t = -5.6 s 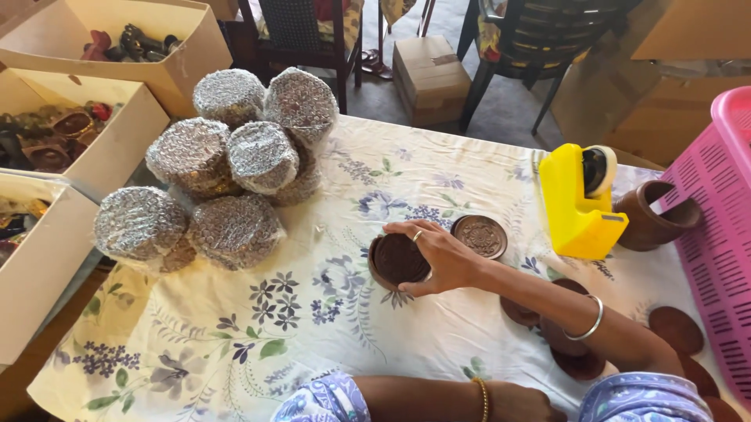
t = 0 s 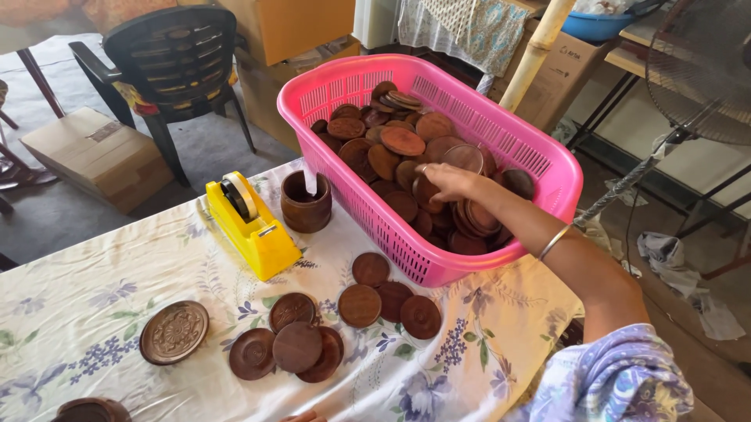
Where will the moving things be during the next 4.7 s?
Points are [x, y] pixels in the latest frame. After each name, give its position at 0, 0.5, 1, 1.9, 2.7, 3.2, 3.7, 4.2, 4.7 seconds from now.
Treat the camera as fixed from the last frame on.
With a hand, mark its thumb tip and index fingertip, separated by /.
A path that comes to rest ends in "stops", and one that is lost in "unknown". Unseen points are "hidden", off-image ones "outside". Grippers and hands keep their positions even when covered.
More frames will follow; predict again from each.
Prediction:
carved wooden coaster: [462, 159] [442, 142] [419, 173] [173, 396] [191, 415] [181, 406] [49, 405] [47, 404] [54, 403]
right hand: [429, 199]/[416, 162] [441, 140]/[453, 127] [419, 184]/[435, 154] [199, 389]/[188, 371] outside/[200, 399] outside/[189, 383] outside/[49, 344] outside/[43, 340] [131, 411]/[29, 371]

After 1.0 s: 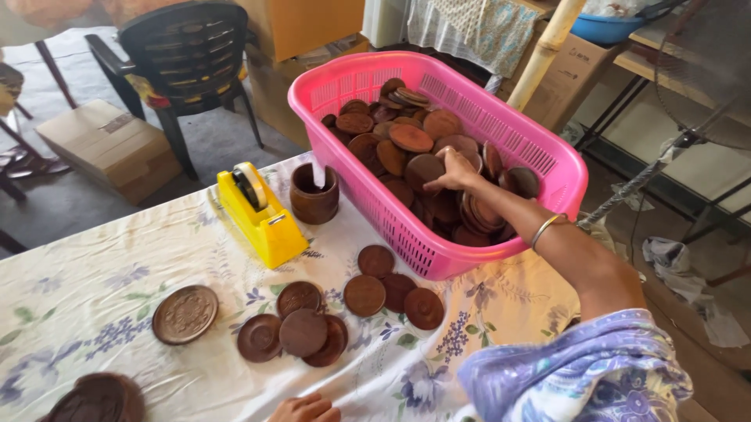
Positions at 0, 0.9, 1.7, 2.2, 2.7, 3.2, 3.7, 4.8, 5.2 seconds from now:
carved wooden coaster: [425, 173] [182, 380] [198, 400] [189, 389] [65, 380] [63, 380] [69, 379] [173, 355] [180, 389]
left hand: [333, 417]/[327, 417] outside outside outside outside/[345, 417] outside/[353, 410] outside/[350, 407] outside/[336, 415] outside/[340, 413]
right hand: [425, 184]/[441, 155] [205, 376]/[195, 358] outside/[205, 386] [205, 415]/[195, 370] [80, 410]/[61, 328] [103, 421]/[56, 323] [138, 396]/[40, 353] [212, 382]/[145, 330] outside/[71, 364]

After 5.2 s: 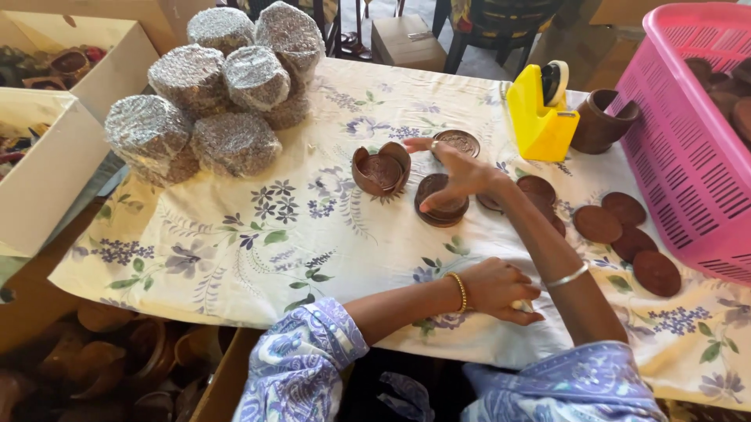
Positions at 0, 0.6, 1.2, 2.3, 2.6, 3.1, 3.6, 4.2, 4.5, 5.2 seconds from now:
plain brown wooden coaster: [381, 171] [375, 177] [445, 180] [675, 107] hidden hidden hidden hidden hidden hidden
small light brown wooden coaster: [596, 224] [596, 224] [596, 224] [596, 224] [596, 224] [596, 224] [596, 224] [592, 214] [584, 198] [552, 225]
left hand: [536, 322]/[524, 301] [536, 326]/[549, 302] [534, 320]/[518, 300] stops
right hand: [424, 209]/[406, 142] [394, 203]/[378, 169] [451, 165]/[452, 144] [686, 85]/[694, 76] [611, 118]/[617, 116] [442, 165]/[468, 125] [682, 164]/[680, 147] [569, 235]/[597, 195] [562, 201]/[572, 181] [532, 216]/[538, 209]

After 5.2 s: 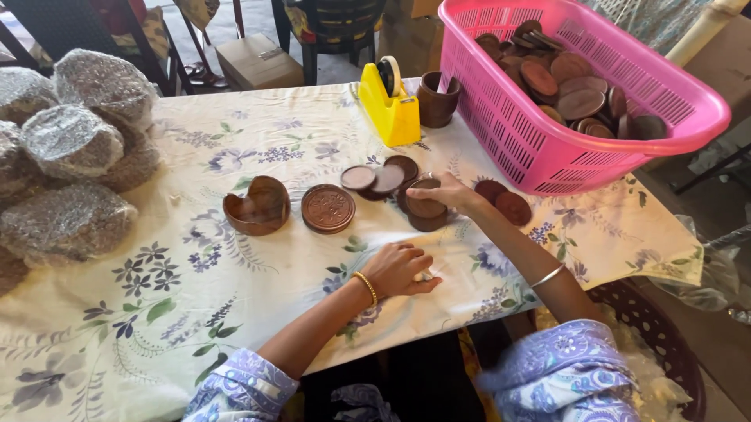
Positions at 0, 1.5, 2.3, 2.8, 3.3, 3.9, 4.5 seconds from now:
small dark wooden coaster: [490, 192] [490, 192] [490, 192] [474, 183] [410, 161] [411, 138] hidden
small reddish wooden coaster: [513, 209] [513, 209] [513, 209] [493, 214] [421, 182] [424, 133] hidden
right hand: [409, 195]/[414, 186] [368, 202]/[356, 177] [492, 110]/[492, 100] [465, 205]/[482, 178] [400, 173]/[424, 152] [412, 141]/[432, 128] [529, 68]/[547, 58]

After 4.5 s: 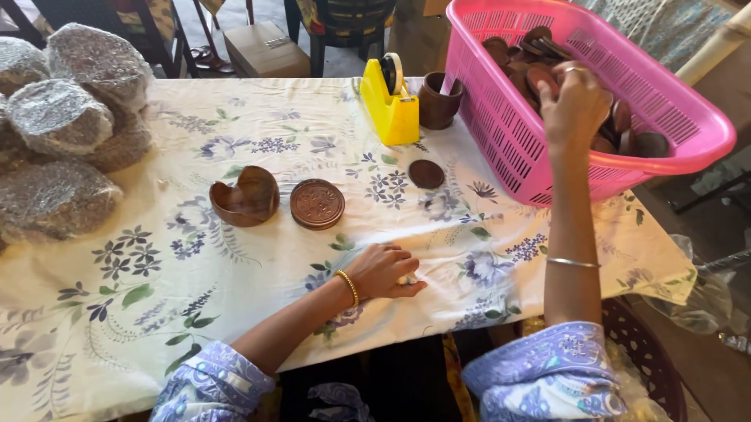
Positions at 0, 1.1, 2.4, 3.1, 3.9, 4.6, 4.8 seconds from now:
carved wooden coaster: [317, 203] [317, 203] [399, 172] hidden hidden hidden hidden
reddish wooden coaster: hidden hidden [309, 197] [378, 201] [379, 199] [380, 199] [374, 203]
white tissue paper: hidden hidden [430, 184] [440, 144] [428, 153] [398, 145] [400, 142]
left hand: [423, 285]/[407, 272] [420, 269]/[402, 259] [406, 191]/[380, 135] [400, 220]/[371, 170] [333, 226]/[318, 176] [400, 214]/[371, 179] [390, 217]/[373, 188]
right hand: [540, 83]/[559, 74] [438, 145]/[452, 126] [430, 197]/[426, 184] [461, 143]/[475, 138] [421, 152]/[431, 138] [393, 155]/[406, 131] [388, 143]/[401, 126]

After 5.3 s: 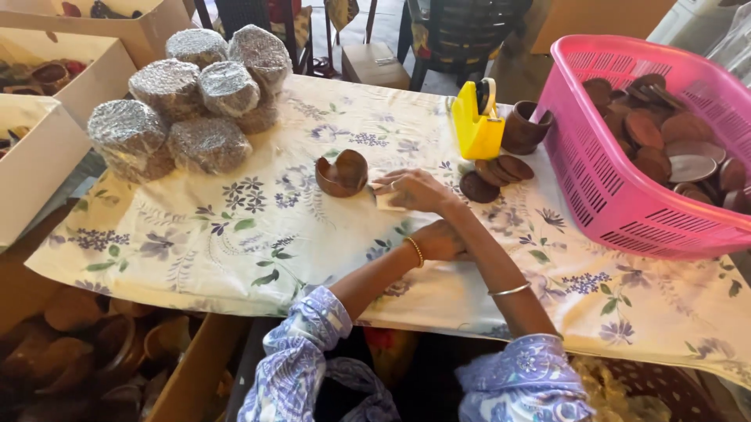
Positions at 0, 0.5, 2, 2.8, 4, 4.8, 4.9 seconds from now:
carved wooden coaster: [387, 191] hidden [406, 171] [405, 168] [412, 178] stops
white tissue paper: [391, 196] [450, 171] [408, 155] [406, 151] [420, 155] [399, 160] [407, 157]
left hand: [474, 257]/[473, 236] [455, 206]/[465, 198] [401, 161]/[415, 159] [398, 163]/[408, 159] [413, 190]/[417, 165] [406, 192]/[411, 185] [413, 189]/[415, 178]
right hand: [389, 204]/[374, 192] [446, 191]/[446, 178] [403, 191]/[403, 159] [408, 182]/[402, 156] [428, 173]/[427, 151] [418, 179]/[400, 157] [423, 178]/[409, 155]

